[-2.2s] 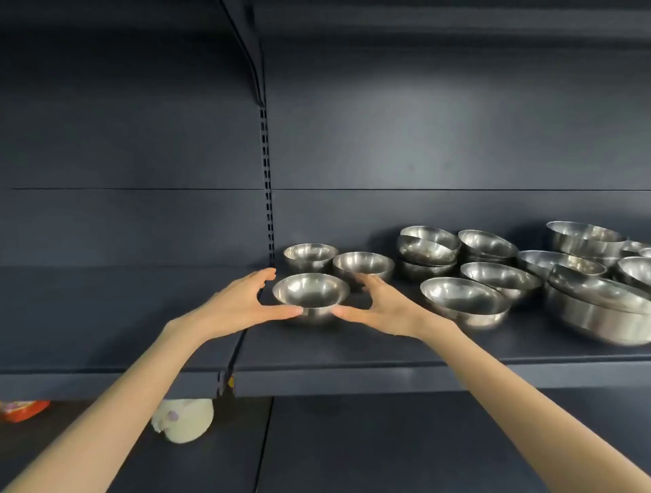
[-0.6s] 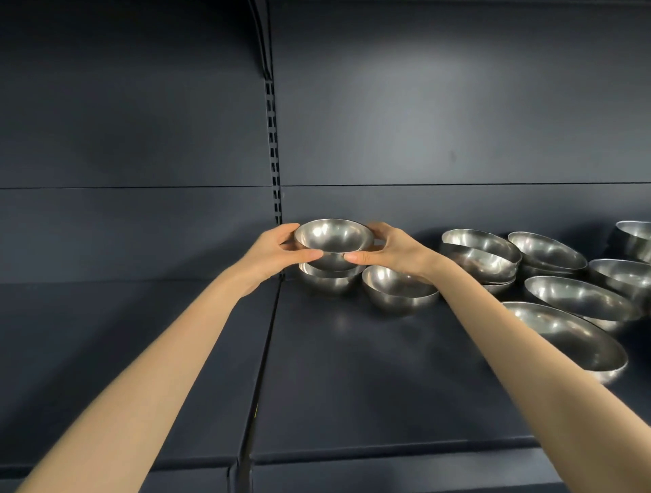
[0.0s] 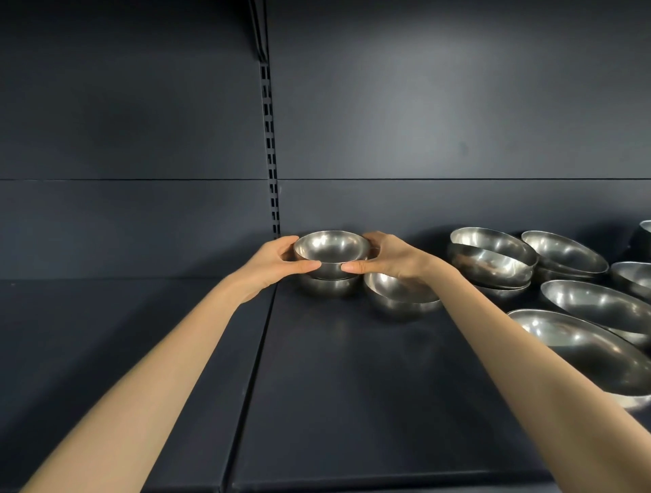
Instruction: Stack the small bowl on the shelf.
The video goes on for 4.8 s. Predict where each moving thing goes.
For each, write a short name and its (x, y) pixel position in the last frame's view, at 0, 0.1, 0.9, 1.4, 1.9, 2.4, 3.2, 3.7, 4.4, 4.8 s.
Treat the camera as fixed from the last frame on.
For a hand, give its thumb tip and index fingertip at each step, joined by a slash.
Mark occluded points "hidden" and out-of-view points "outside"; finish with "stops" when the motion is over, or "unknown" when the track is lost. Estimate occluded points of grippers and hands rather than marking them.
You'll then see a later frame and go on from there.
small steel bowl: (332, 253) (331, 254) (328, 258) (327, 269) stops
small steel bowl: (402, 292) (402, 292) (402, 292) (402, 292) (402, 292) (408, 285) (384, 252) (338, 222) (328, 245) (327, 247)
left hand: (318, 266)/(317, 246) (318, 268)/(317, 246) (314, 271)/(316, 252) (312, 262)/(279, 232) (382, 297)/(371, 280) (376, 285)/(382, 280) (377, 285)/(354, 227) (327, 241)/(313, 207) (317, 256)/(309, 232) (317, 262)/(311, 237)
right hand: (340, 268)/(347, 251) (340, 270)/(346, 258) (338, 276)/(349, 262) (366, 275)/(398, 240) (391, 300)/(445, 265) (397, 300)/(434, 274) (378, 284)/(423, 232) (340, 245)/(367, 207) (331, 261)/(354, 230) (330, 266)/(353, 235)

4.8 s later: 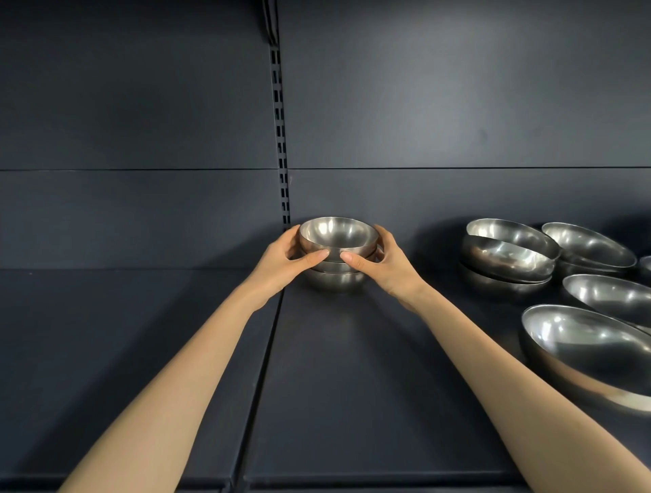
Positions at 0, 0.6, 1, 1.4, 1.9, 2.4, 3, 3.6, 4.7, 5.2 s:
small steel bowl: (592, 355) (592, 355) (592, 355) (592, 355) (592, 355) (592, 355) (592, 355) (592, 355) (488, 311) (390, 264)
left hand: (328, 254)/(322, 228) (328, 266)/(320, 227) (328, 256)/(323, 231) (327, 253)/(321, 232) (313, 274)/(290, 237) (308, 330)/(288, 262) (506, 348)/(459, 275) (639, 394)/(514, 305) (479, 346)/(450, 291) (373, 288)/(363, 242)
right hand: (341, 257)/(364, 227) (339, 268)/(357, 231) (344, 259)/(358, 232) (342, 254)/(360, 231) (355, 273)/(390, 238) (370, 319)/(401, 254) (625, 380)/(624, 299) (649, 405)/(643, 336) (505, 357)/(527, 296) (393, 295)/(428, 258)

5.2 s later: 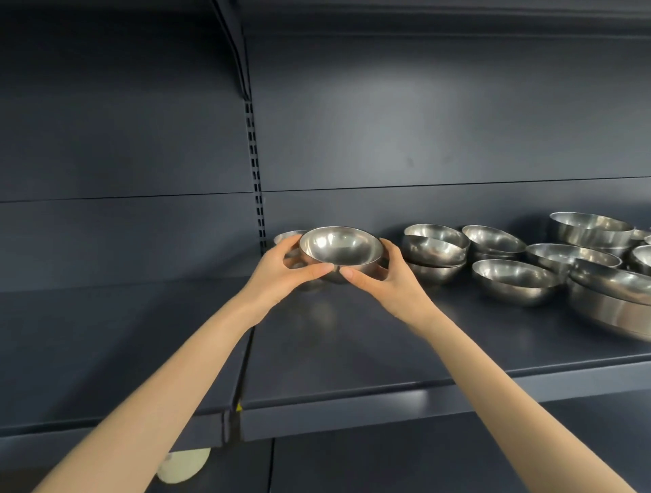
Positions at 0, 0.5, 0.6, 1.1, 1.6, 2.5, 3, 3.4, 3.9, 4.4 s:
small steel bowl: (341, 252) (314, 210) (309, 213) (307, 232) stops
small steel bowl: (515, 281) (515, 281) (515, 281) (515, 281) (515, 281) (515, 281) (515, 281) (515, 281) (515, 281) (497, 287)
left hand: (330, 269)/(322, 239) (306, 217)/(296, 203) (301, 218)/(292, 207) (299, 238)/(290, 225) (296, 252)/(287, 232) (277, 272)/(257, 242) (325, 298)/(308, 261) (420, 286)/(404, 251) (487, 286)/(487, 263) (490, 300)/(484, 296)
right hand: (343, 272)/(365, 245) (317, 217)/(336, 199) (312, 219)/(329, 200) (311, 239)/(324, 222) (309, 250)/(323, 231) (336, 270)/(353, 235) (391, 306)/(416, 261) (484, 306)/(507, 270) (512, 292)/(515, 288) (509, 306)/(514, 305)

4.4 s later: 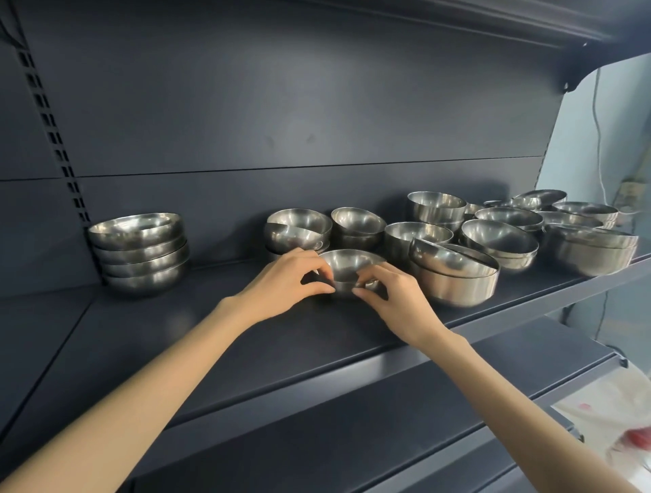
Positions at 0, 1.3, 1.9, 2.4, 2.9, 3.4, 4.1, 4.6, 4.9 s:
small steel bowl: (349, 270) (326, 269) (214, 256) (116, 256) (124, 189) (133, 201) (135, 219) stops
left hand: (335, 286)/(332, 283) (311, 291)/(303, 253) (191, 281)/(173, 237) (85, 288)/(55, 239) (102, 211)/(79, 174) (111, 212)/(103, 193) (125, 245)/(115, 233) (125, 249)/(115, 227) (117, 229)/(83, 204)
right hand: (353, 290)/(358, 288) (343, 293)/(351, 259) (232, 282)/(243, 241) (130, 288)/(164, 231) (128, 212)/(164, 172) (132, 209)/(175, 180) (148, 236)/(170, 215) (150, 243)/(174, 217) (143, 227)/(167, 211)

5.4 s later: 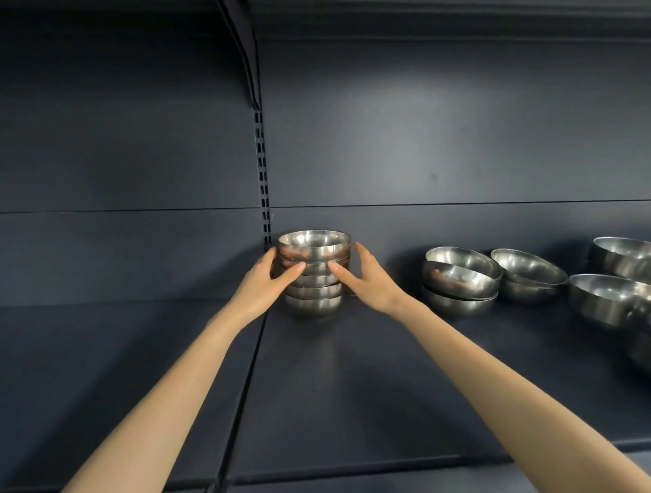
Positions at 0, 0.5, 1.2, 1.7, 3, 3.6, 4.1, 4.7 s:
stack of three steel bowls: (461, 281) (461, 281) (461, 281) (461, 281) (447, 282) (447, 282) (447, 281) (449, 286)
left hand: (309, 262)/(293, 252) (293, 310)/(277, 269) (381, 326)/(359, 281) (456, 276)/(424, 249) (441, 269)/(430, 264) (424, 266)/(434, 257) (431, 269)/(434, 260) (444, 276)/(428, 268)
right hand: (329, 265)/(351, 242) (355, 313)/(374, 267) (471, 329)/(494, 279) (479, 281)/(496, 253) (466, 281)/(466, 257) (470, 282)/(459, 266) (469, 273)/(466, 255) (474, 275)/(461, 263)

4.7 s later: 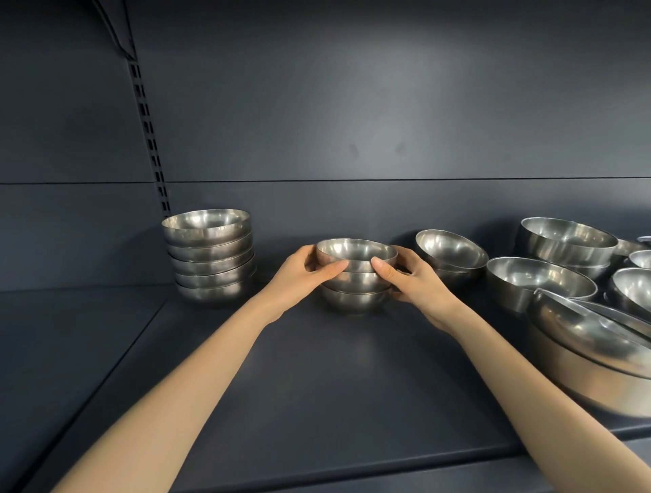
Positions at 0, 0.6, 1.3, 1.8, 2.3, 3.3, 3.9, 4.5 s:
stack of three steel bowls: (356, 273) (358, 274) (362, 273) (355, 268) (244, 176) (172, 196) (175, 195) (155, 195)
left hand: (346, 262)/(336, 253) (346, 273)/(342, 246) (348, 271)/(342, 242) (343, 259)/(335, 245) (232, 168)/(221, 140) (186, 211)/(170, 169) (192, 235)/(184, 196) (181, 212)/(174, 186)
right hand: (374, 262)/(373, 247) (372, 265)/(376, 245) (366, 285)/(378, 247) (363, 266)/(361, 238) (267, 176)/(278, 161) (205, 204)/(217, 184) (199, 200)/(229, 188) (200, 187)/(247, 181)

